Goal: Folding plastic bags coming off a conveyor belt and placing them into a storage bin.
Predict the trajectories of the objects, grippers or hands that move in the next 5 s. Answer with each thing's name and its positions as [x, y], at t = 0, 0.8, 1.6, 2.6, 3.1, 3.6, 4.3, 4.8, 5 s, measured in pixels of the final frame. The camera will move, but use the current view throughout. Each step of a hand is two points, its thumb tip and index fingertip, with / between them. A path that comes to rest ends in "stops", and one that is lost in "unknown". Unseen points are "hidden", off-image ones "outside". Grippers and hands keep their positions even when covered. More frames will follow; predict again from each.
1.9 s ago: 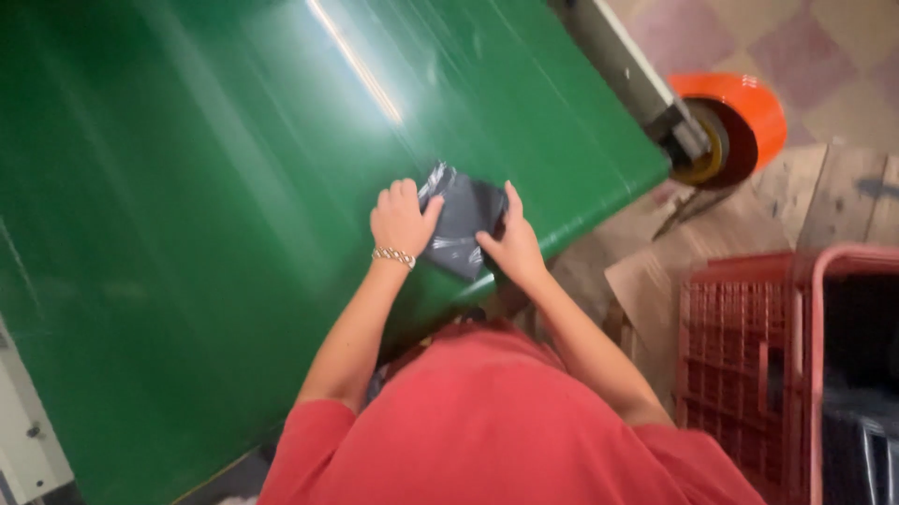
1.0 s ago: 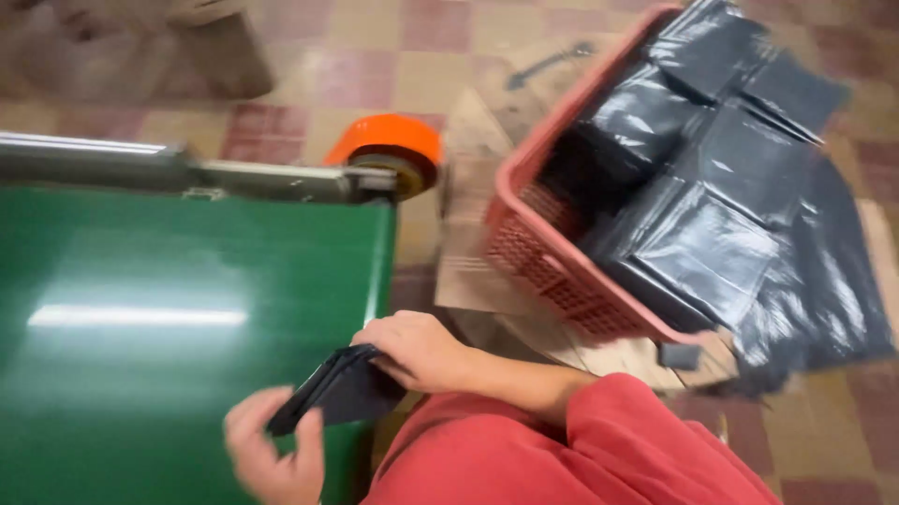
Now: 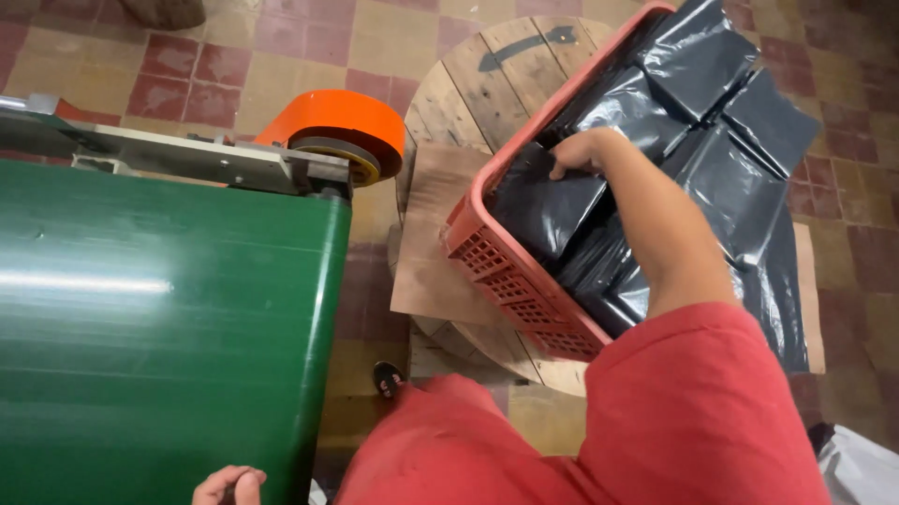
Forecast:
folded black plastic bag bundle: [545, 203] [534, 234] [551, 187] hidden hidden hidden hidden hidden hidden
left hand: [247, 473]/[242, 468] [236, 487]/[232, 484] outside outside outside outside [273, 497]/[225, 503] outside outside
right hand: [554, 181]/[544, 171] [563, 221]/[537, 222] [529, 151]/[512, 149] outside [197, 487]/[173, 456] [203, 373]/[193, 335] [228, 336]/[237, 310] [239, 397]/[212, 401] [159, 378]/[162, 363]

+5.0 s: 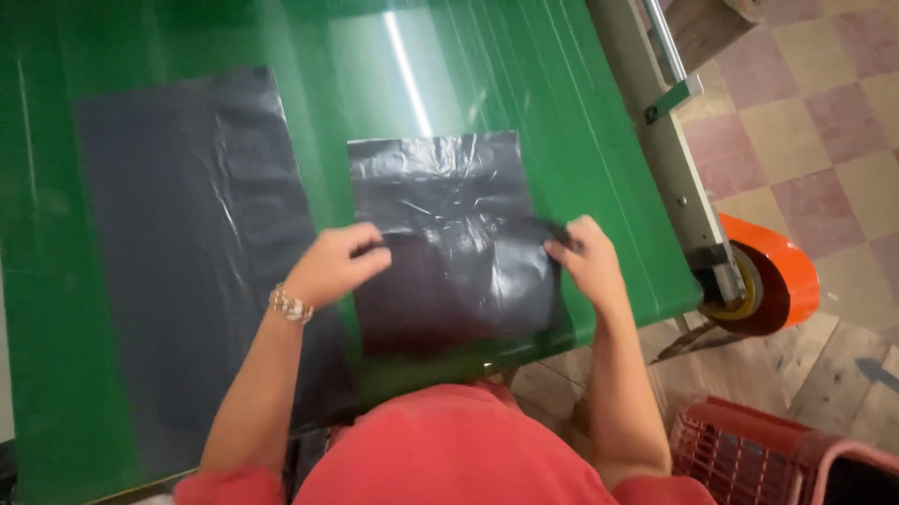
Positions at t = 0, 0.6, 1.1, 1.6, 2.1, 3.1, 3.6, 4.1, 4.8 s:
black plastic bag: [452, 250] [445, 221] [446, 221] [446, 257] [451, 261] [477, 280] [498, 269] [490, 268] [490, 268]
black plastic bag: [204, 260] [204, 260] [204, 260] [204, 260] [204, 260] [204, 260] [204, 260] [204, 260] [210, 283]
left hand: [388, 258]/[382, 249] [370, 181]/[354, 185] [419, 212]/[418, 207] [337, 226]/[374, 226] [436, 257]/[428, 226] [464, 320]/[461, 323] [466, 250]/[448, 251] [371, 385]/[333, 346] [319, 390]/[307, 368]
right hand: [546, 249]/[557, 246] [511, 160]/[523, 153] [488, 160]/[497, 149] [529, 281]/[517, 272] [477, 266]/[469, 238] [453, 341]/[440, 332] [517, 297]/[514, 290] [405, 359]/[394, 341] [321, 370]/[280, 360]

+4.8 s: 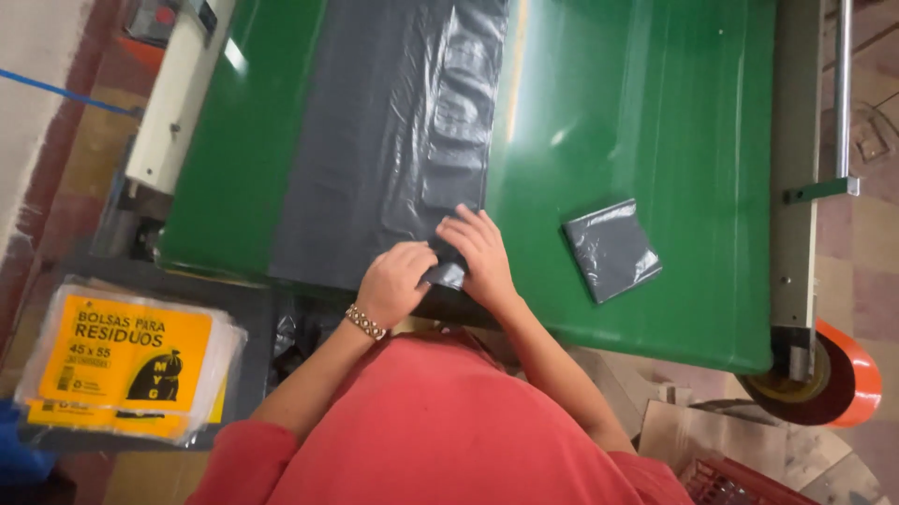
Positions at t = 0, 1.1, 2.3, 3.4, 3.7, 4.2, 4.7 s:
black plastic bag: [396, 140] [429, 148] [420, 134] [410, 167] [411, 175] [426, 188] [448, 202]
left hand: [431, 279]/[433, 254] [372, 50]/[362, 45] [338, 182]/[327, 152] [311, 92]/[347, 111] [344, 164]/[323, 125] [385, 248]/[379, 236] [431, 181]/[404, 181]
right hand: [454, 258]/[439, 230] [511, 113]/[515, 101] [494, 206]/[518, 181] [476, 213]/[471, 205] [481, 217]/[477, 211] [393, 246]/[389, 228] [463, 233]/[461, 226]

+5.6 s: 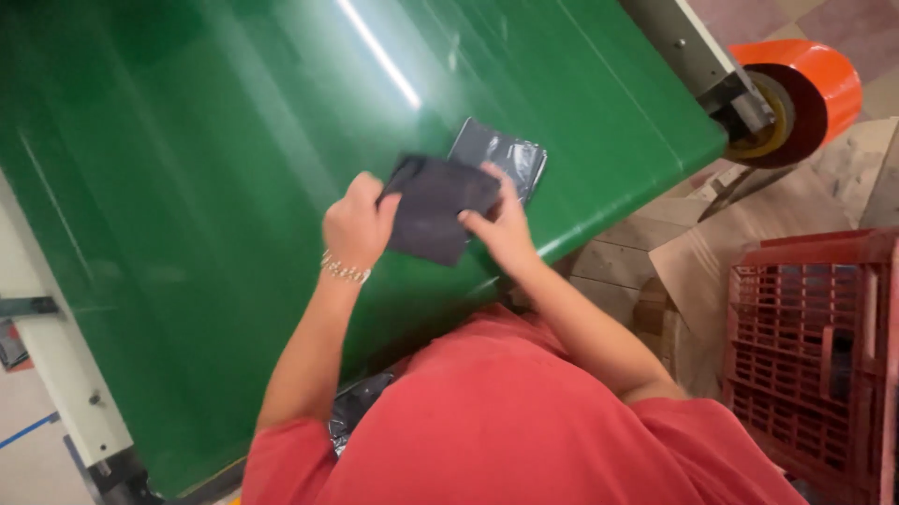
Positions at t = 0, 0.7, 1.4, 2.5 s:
black plastic bag: [503, 159] [498, 180] [699, 108] [823, 312]
black plastic bag: [435, 208] [495, 173] [733, 99] [830, 302]
left hand: [399, 194]/[377, 194] [479, 149]/[448, 140] [519, 160]/[514, 137] [444, 230]/[437, 228]
right hand: [460, 214]/[484, 166] [514, 181]/[550, 128] [761, 99]/[776, 65] [822, 301]/[831, 295]

